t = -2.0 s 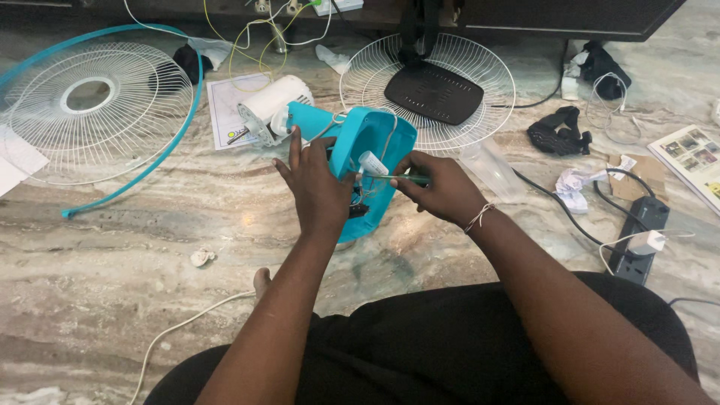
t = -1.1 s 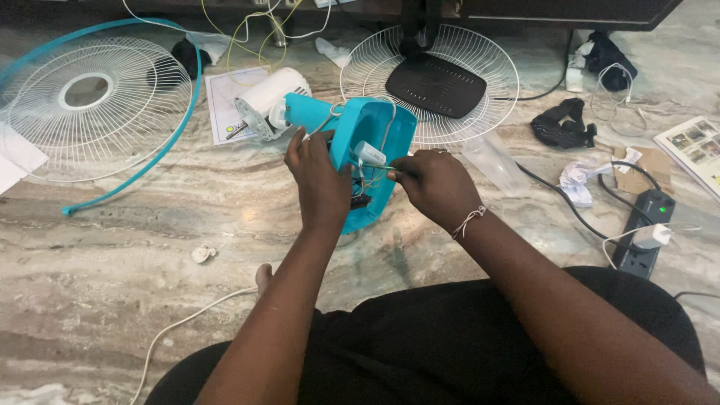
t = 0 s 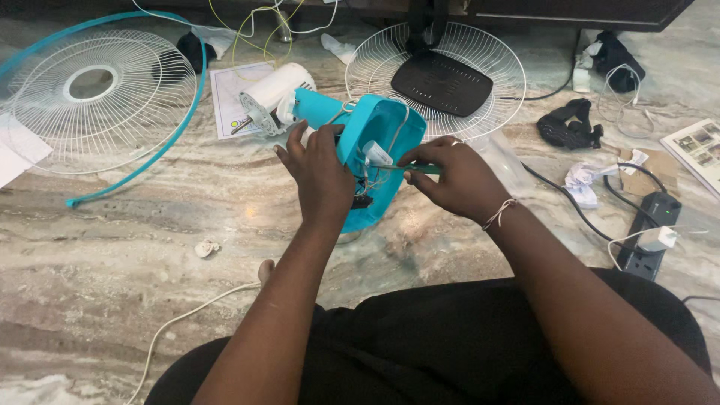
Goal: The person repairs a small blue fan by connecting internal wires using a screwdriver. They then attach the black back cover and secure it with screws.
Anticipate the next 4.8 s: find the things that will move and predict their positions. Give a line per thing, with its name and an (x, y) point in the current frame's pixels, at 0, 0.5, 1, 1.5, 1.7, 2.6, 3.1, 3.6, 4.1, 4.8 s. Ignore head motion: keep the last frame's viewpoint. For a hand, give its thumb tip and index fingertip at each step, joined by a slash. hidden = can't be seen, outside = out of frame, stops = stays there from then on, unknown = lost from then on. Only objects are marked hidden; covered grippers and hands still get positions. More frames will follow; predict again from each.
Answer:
blue fan body with white motor: (362, 141) (362, 140) (363, 139) (368, 139) (368, 145) (358, 131) stops
green-handled screwdriver: (411, 169) (408, 166) (408, 167) (389, 196) (382, 194) (401, 173) (399, 174) (392, 172) stops
left hand: (335, 163)/(339, 132) (332, 163)/(339, 132) (334, 162)/(340, 134) (345, 167)/(347, 133) (345, 169)/(348, 134) (327, 148)/(327, 118) (330, 148)/(327, 118) (327, 150)/(325, 117) (352, 151)/(329, 110) (355, 154)/(327, 116)
right hand: (407, 179)/(404, 164) (402, 174)/(402, 165) (401, 173)/(400, 165) (385, 179)/(381, 200) (379, 188)/(386, 202) (391, 179)/(393, 166) (389, 180)/(390, 170) (384, 176)/(384, 164) (392, 169)/(389, 155) (384, 172)/(384, 167)

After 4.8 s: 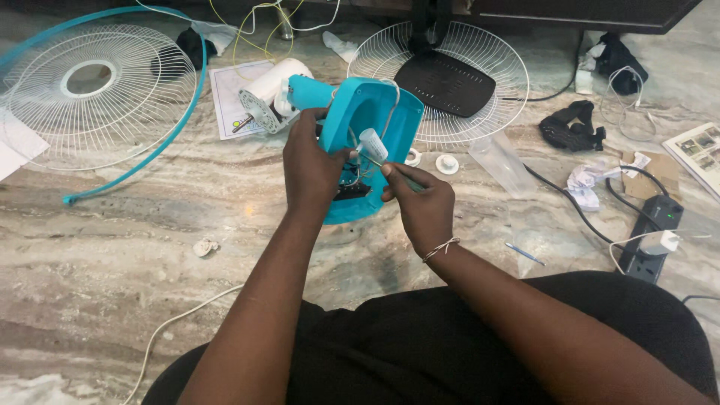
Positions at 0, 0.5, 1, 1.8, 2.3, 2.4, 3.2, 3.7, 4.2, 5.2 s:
right hand: (384, 172)/(384, 167) (393, 166)/(397, 157) (382, 178)/(381, 166) (393, 162)/(396, 168) (381, 181)/(385, 167) (386, 180)/(389, 171) (387, 178)/(388, 176) (390, 168)/(395, 169) (389, 174)/(398, 168) (383, 176)/(392, 173)

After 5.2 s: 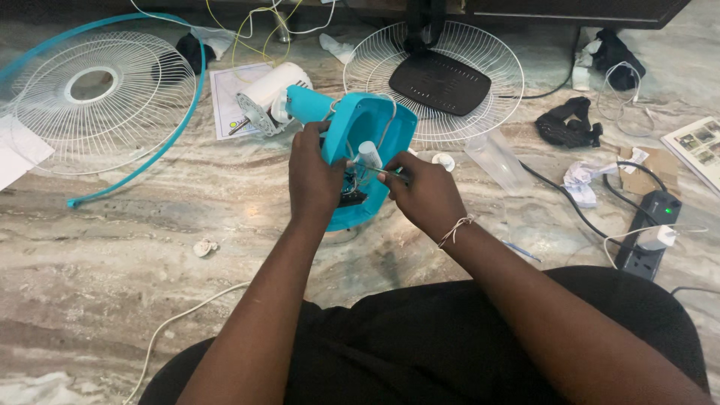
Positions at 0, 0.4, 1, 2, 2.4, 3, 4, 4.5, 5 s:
blue fan body with white motor: (352, 139) (352, 142) (351, 143) (352, 143) (323, 126) (335, 142) (321, 120) (323, 123) (329, 133)
green-handled screwdriver: (386, 173) (375, 177) (374, 183) (373, 186) (412, 210) (408, 201) (431, 210) stops
black vented back cover: (440, 82) (440, 82) (440, 82) (440, 82) (440, 82) (440, 82) (446, 80) (453, 68) (461, 50)
left hand: (345, 160)/(329, 125) (346, 165)/(331, 129) (336, 159)/(331, 129) (332, 160)/(331, 130) (294, 137)/(282, 109) (311, 154)/(306, 123) (294, 136)/(287, 129) (294, 137)/(287, 128) (302, 141)/(295, 133)
right hand: (378, 177)/(387, 174) (381, 180)/(377, 188) (383, 178)/(376, 192) (378, 178)/(370, 198) (415, 212)/(420, 206) (410, 204)/(413, 195) (450, 130)/(456, 108) (474, 100)/(478, 96) (475, 124)/(464, 123)

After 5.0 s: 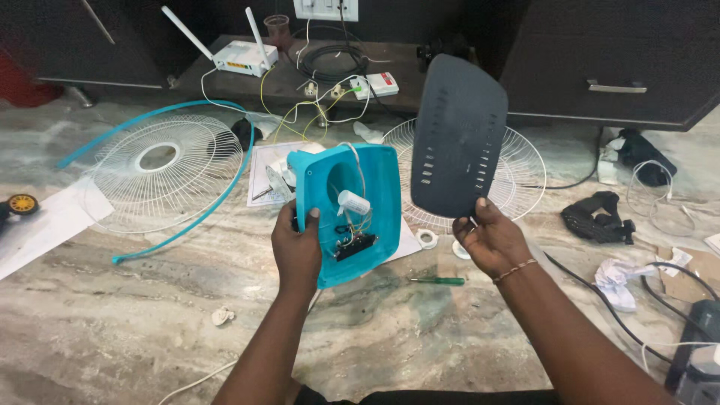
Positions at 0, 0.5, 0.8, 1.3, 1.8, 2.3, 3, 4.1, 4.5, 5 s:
blue fan body with white motor: (340, 202) (352, 224) (353, 228) (356, 239) (365, 244) (360, 228) (352, 215) (350, 297) (354, 301) (348, 170)
black vented back cover: (458, 137) (486, 170) (487, 207) (476, 204) (485, 201) (480, 200) (471, 140) (361, 211) (369, 223) (368, 244)
left hand: (315, 210)/(311, 201) (327, 224)/(319, 211) (328, 222)/(319, 208) (339, 244)/(332, 224) (352, 252)/(346, 229) (344, 231)/(334, 218) (321, 204)/(325, 198) (332, 204)/(313, 182) (344, 210)/(325, 179) (347, 210)/(318, 174)
right hand: (481, 196)/(471, 195) (519, 217)/(514, 209) (514, 226)/(509, 223) (488, 201)/(500, 194) (407, 208)/(399, 201) (471, 237)/(472, 208) (483, 194)/(491, 168) (408, 226)/(420, 195) (408, 223)/(412, 195) (404, 222)/(422, 191)

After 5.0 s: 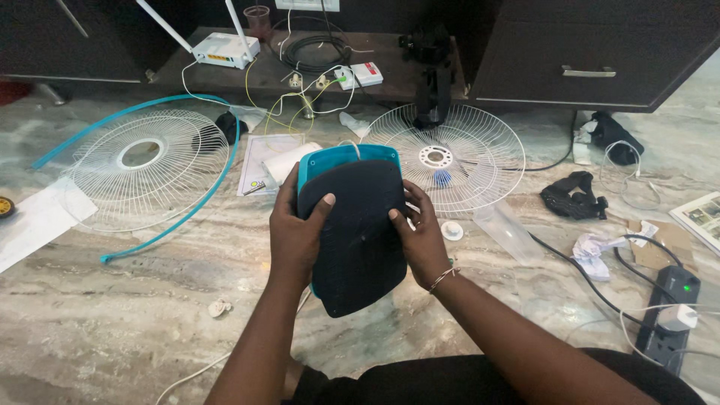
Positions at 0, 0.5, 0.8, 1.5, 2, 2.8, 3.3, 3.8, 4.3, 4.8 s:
blue fan body with white motor: (332, 160) (327, 175) (325, 176) (309, 171) (306, 171) (310, 177) (308, 179) (299, 175) (295, 173) (301, 205)
black vented back cover: (354, 234) (369, 232) (370, 230) (360, 230) (362, 229) (368, 233) (367, 235) (353, 235) (349, 234) (369, 226)
left hand: (332, 200)/(301, 164) (355, 219)/(320, 170) (353, 209)/(324, 174) (332, 211)/(311, 180) (337, 212)/(309, 185) (350, 226)/(320, 196) (341, 220)/(325, 199) (310, 203)/(309, 189) (269, 187)/(303, 182) (263, 186)/(299, 183)
right hand: (390, 212)/(407, 181) (407, 207)/(402, 208) (408, 209)/(411, 199) (398, 203)/(409, 178) (401, 197)/(408, 174) (409, 194)/(412, 181) (410, 191)/(405, 174) (404, 188)/(400, 172) (404, 185)/(397, 157) (419, 180)/(416, 148)

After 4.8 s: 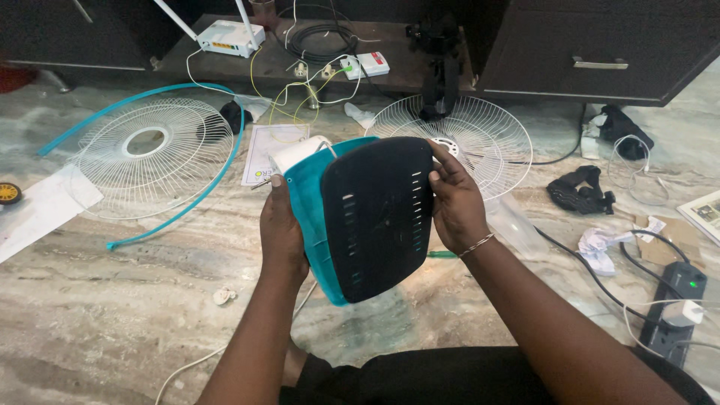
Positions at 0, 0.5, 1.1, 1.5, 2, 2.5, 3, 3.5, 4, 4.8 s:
blue fan body with white motor: (311, 197) (304, 188) (306, 167) (304, 164) (297, 157) (300, 148) (299, 148) (299, 151) (301, 160) (297, 150)
black vented back cover: (378, 218) (370, 221) (364, 222) (365, 221) (355, 220) (349, 214) (350, 215) (353, 215) (359, 216) (352, 215)
left hand: (274, 177)/(308, 175) (283, 178)/(313, 177) (300, 180)/(319, 173) (338, 197)/(324, 178) (320, 192)/(311, 174) (305, 189)/(280, 156) (292, 185)/(273, 148) (327, 199)/(290, 155) (329, 204)/(287, 172) (318, 198)/(286, 165)
right hand: (428, 174)/(425, 141) (421, 175)/(418, 144) (419, 177)/(417, 148) (414, 174)/(414, 148) (403, 181)/(405, 161) (393, 208)/(404, 167) (399, 194)/(402, 166) (390, 206)/(414, 173) (404, 203)/(413, 177) (401, 199)/(407, 171)

